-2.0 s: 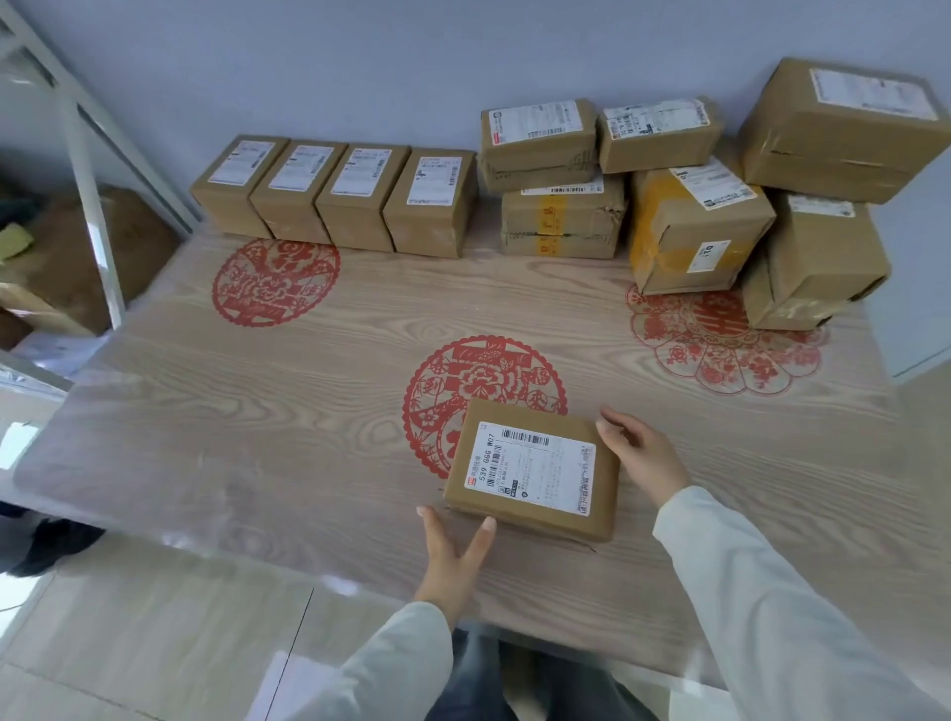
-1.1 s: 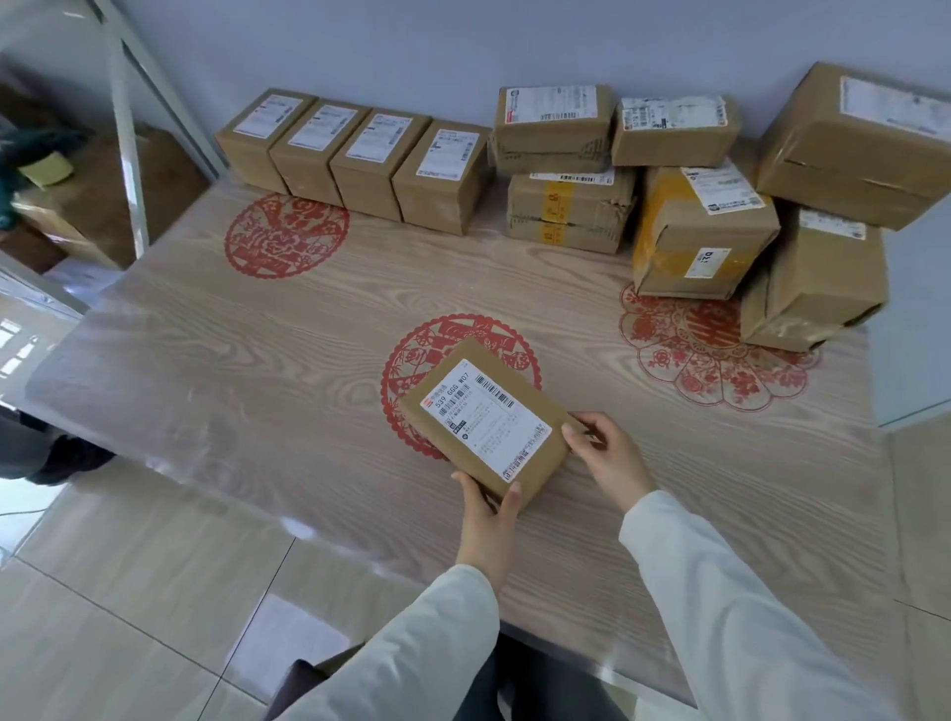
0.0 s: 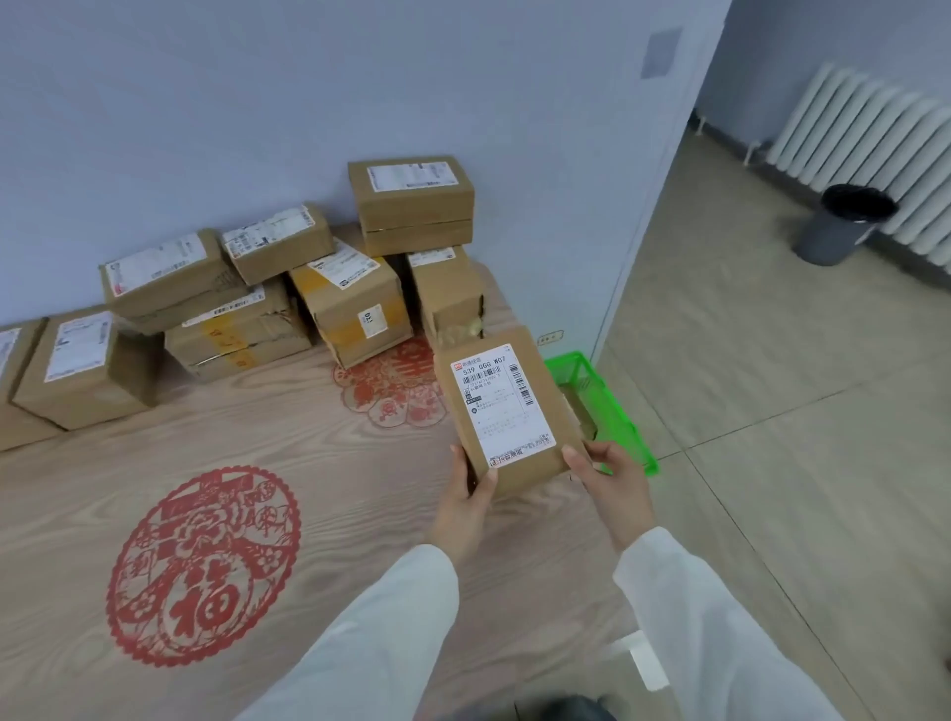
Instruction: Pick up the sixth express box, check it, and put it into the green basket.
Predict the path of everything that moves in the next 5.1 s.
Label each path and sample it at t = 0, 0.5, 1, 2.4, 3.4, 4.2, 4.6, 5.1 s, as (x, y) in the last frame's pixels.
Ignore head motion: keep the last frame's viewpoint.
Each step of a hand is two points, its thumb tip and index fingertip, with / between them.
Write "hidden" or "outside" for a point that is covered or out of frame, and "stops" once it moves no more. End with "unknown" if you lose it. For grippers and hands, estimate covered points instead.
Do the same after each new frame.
flat cardboard box with red-logo shipping label: (507, 412) (733, 408) (788, 369) (606, 383) (572, 402) (568, 396) stops
left hand: (495, 464)/(466, 432) (720, 455)/(674, 425) (773, 406)/(732, 382) (603, 405)/(586, 397) (566, 417)/(553, 411) (564, 410)/(549, 406) (566, 409)/(549, 413) (610, 360)/(590, 364)
right hand: (565, 451)/(575, 448) (789, 452)/(791, 453) (835, 407)/(840, 409) (630, 399)/(633, 399) (590, 411)/(593, 412) (586, 406)/(589, 406) (599, 401)/(605, 410) (642, 352)/(641, 356)

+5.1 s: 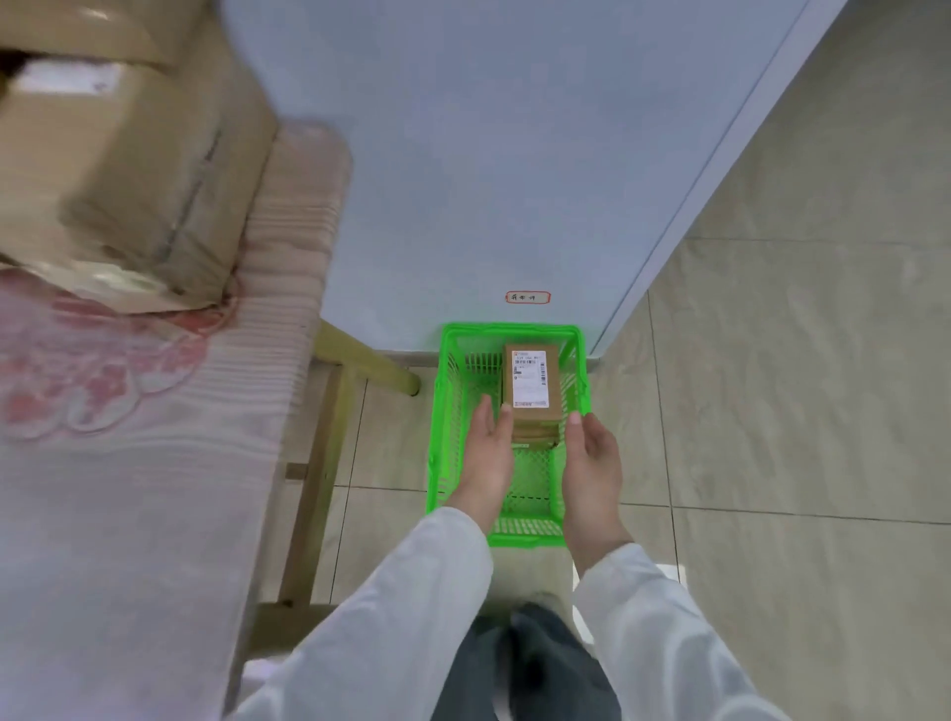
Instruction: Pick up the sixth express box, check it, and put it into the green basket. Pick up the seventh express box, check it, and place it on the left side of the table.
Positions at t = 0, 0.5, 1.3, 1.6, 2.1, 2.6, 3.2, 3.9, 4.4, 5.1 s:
taped cardboard box with label 510 E02-11: (104, 25) (104, 25) (104, 25) (104, 25) (104, 25) (104, 25) outside outside outside outside
left hand: (508, 406)/(488, 390) (407, 463)/(400, 423) outside outside outside outside outside outside outside outside
right hand: (572, 416)/(583, 414) (523, 454)/(535, 431) outside/(23, 480) outside outside outside/(32, 38) outside outside outside outside

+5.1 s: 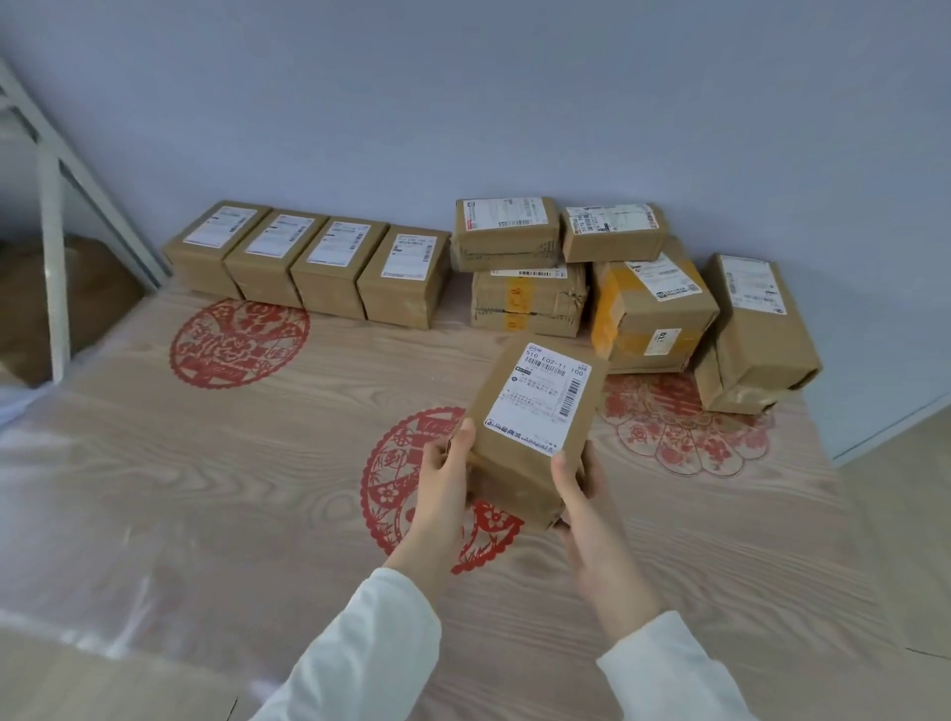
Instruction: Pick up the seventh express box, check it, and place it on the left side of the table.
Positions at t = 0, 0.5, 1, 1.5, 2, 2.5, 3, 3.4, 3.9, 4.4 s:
taped cardboard box with label 510 E02-11: (535, 425) (529, 409) (530, 439) (514, 508) (499, 552) (490, 574) (493, 594) (484, 580) (498, 566) (499, 562)
left hand: (474, 423)/(473, 437) (487, 426)/(481, 422) (490, 460)/(487, 429) (485, 571)/(466, 480) (477, 593)/(455, 482) (472, 580)/(452, 478) (477, 594)/(443, 481) (456, 576)/(461, 479) (472, 610)/(453, 484) (471, 593)/(456, 479)
right hand: (547, 450)/(562, 415) (532, 452)/(566, 406) (531, 494)/(575, 428) (520, 564)/(568, 505) (501, 577)/(551, 531) (497, 589)/(549, 525) (502, 610)/(562, 513) (476, 623)/(562, 544) (489, 619)/(563, 524) (501, 603)/(549, 526)

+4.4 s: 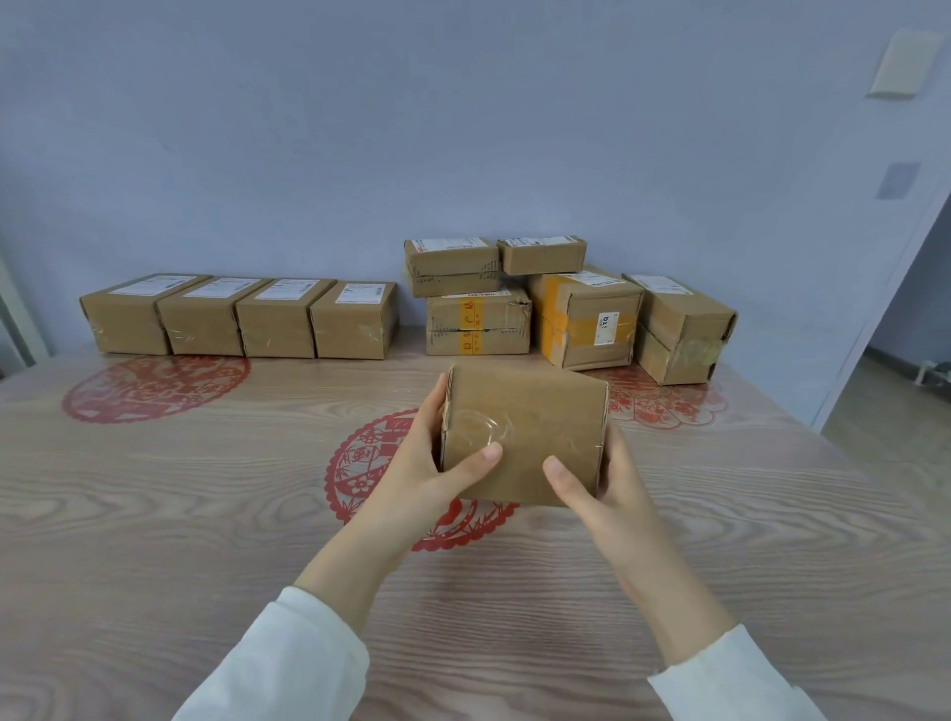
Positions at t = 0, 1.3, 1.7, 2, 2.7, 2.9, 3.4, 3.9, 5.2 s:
taped cardboard box with label 510 E02-11: (525, 434) (516, 422) (517, 410) (511, 402) (501, 415) (502, 419) (494, 429) (504, 436) (508, 431)
left hand: (504, 450)/(457, 372) (481, 438)/(452, 387) (484, 451)/(451, 402) (495, 460)/(447, 394) (488, 450)/(437, 397) (489, 454)/(436, 399) (488, 448)/(432, 393) (488, 452)/(441, 409) (476, 427)/(451, 417)
right hand: (541, 462)/(567, 396) (541, 468)/(571, 411) (546, 462)/(575, 404) (536, 463)/(574, 404) (523, 469)/(566, 400) (524, 458)/(569, 396) (524, 458)/(569, 404) (529, 457)/(575, 396) (539, 442)/(572, 395)

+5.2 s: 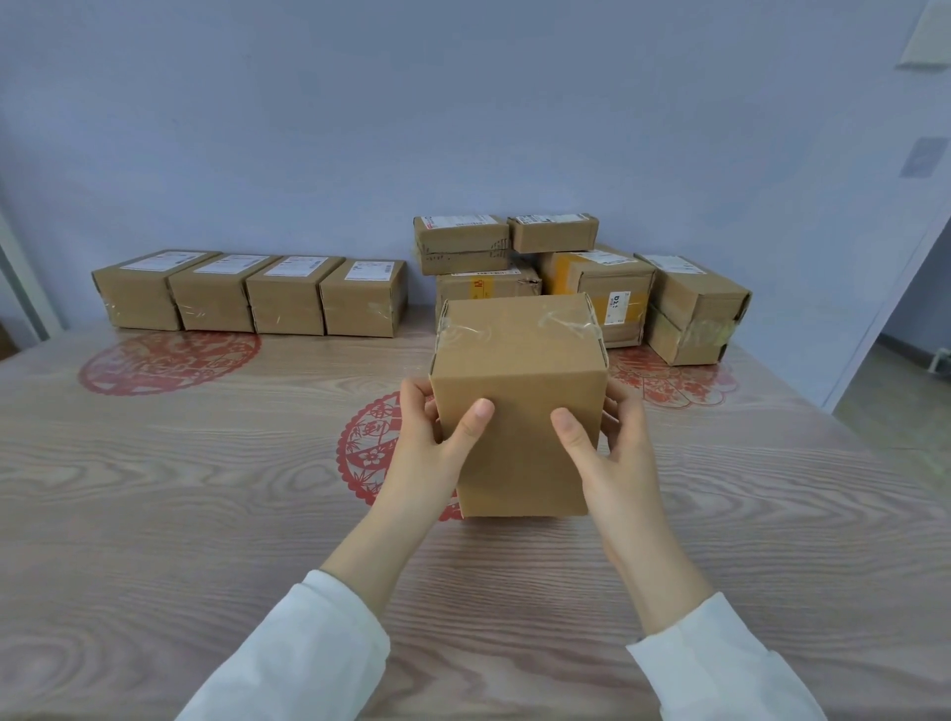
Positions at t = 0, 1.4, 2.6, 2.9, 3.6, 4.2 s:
taped cardboard box with label 510 E02-11: (520, 401) (522, 402) (537, 387) (517, 384) (520, 383) (532, 390)
left hand: (489, 398)/(463, 387) (502, 423)/(452, 358) (525, 455)/(443, 364) (509, 434)/(465, 362) (509, 429)/(454, 348) (514, 434)/(472, 365)
right hand: (551, 412)/(584, 368) (556, 424)/(566, 378) (604, 408)/(590, 382) (554, 436)/(565, 409) (521, 447)/(562, 376) (541, 435)/(569, 408)

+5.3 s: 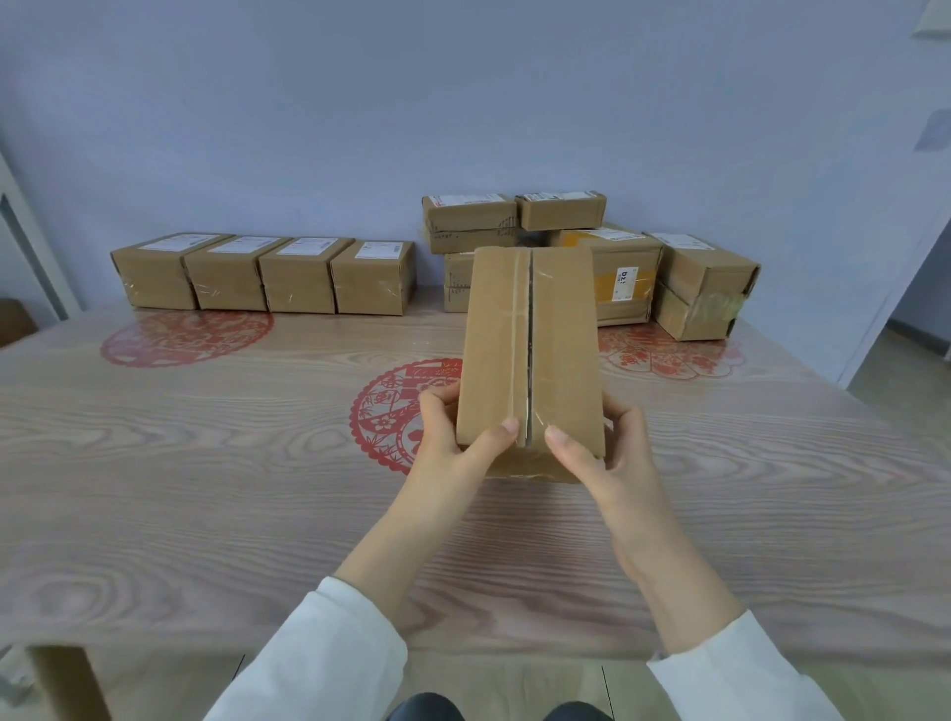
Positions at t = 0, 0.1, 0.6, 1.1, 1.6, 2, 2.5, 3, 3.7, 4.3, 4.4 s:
taped cardboard box with label 510 E02-11: (530, 361) (541, 362) (537, 375) (538, 392) (537, 400) (543, 399) (551, 391) (558, 388) (550, 370) (551, 378) (557, 382)
left hand: (520, 418)/(480, 383) (532, 434)/(482, 369) (526, 413)/(476, 356) (546, 414)/(475, 348) (528, 410)/(482, 368) (534, 395)/(477, 343) (544, 402)/(488, 356) (550, 410)/(487, 331) (565, 403)/(490, 364) (546, 421)/(491, 343) (553, 421)/(488, 339)
right hand: (528, 431)/(577, 385) (542, 430)/(591, 377) (542, 431)/(588, 376) (543, 423)/(582, 379) (545, 417)/(583, 377) (560, 414)/(580, 371) (564, 421)/(584, 394) (567, 396)/(599, 356) (576, 417)/(590, 368) (547, 421)/(603, 342) (564, 413)/(603, 339)

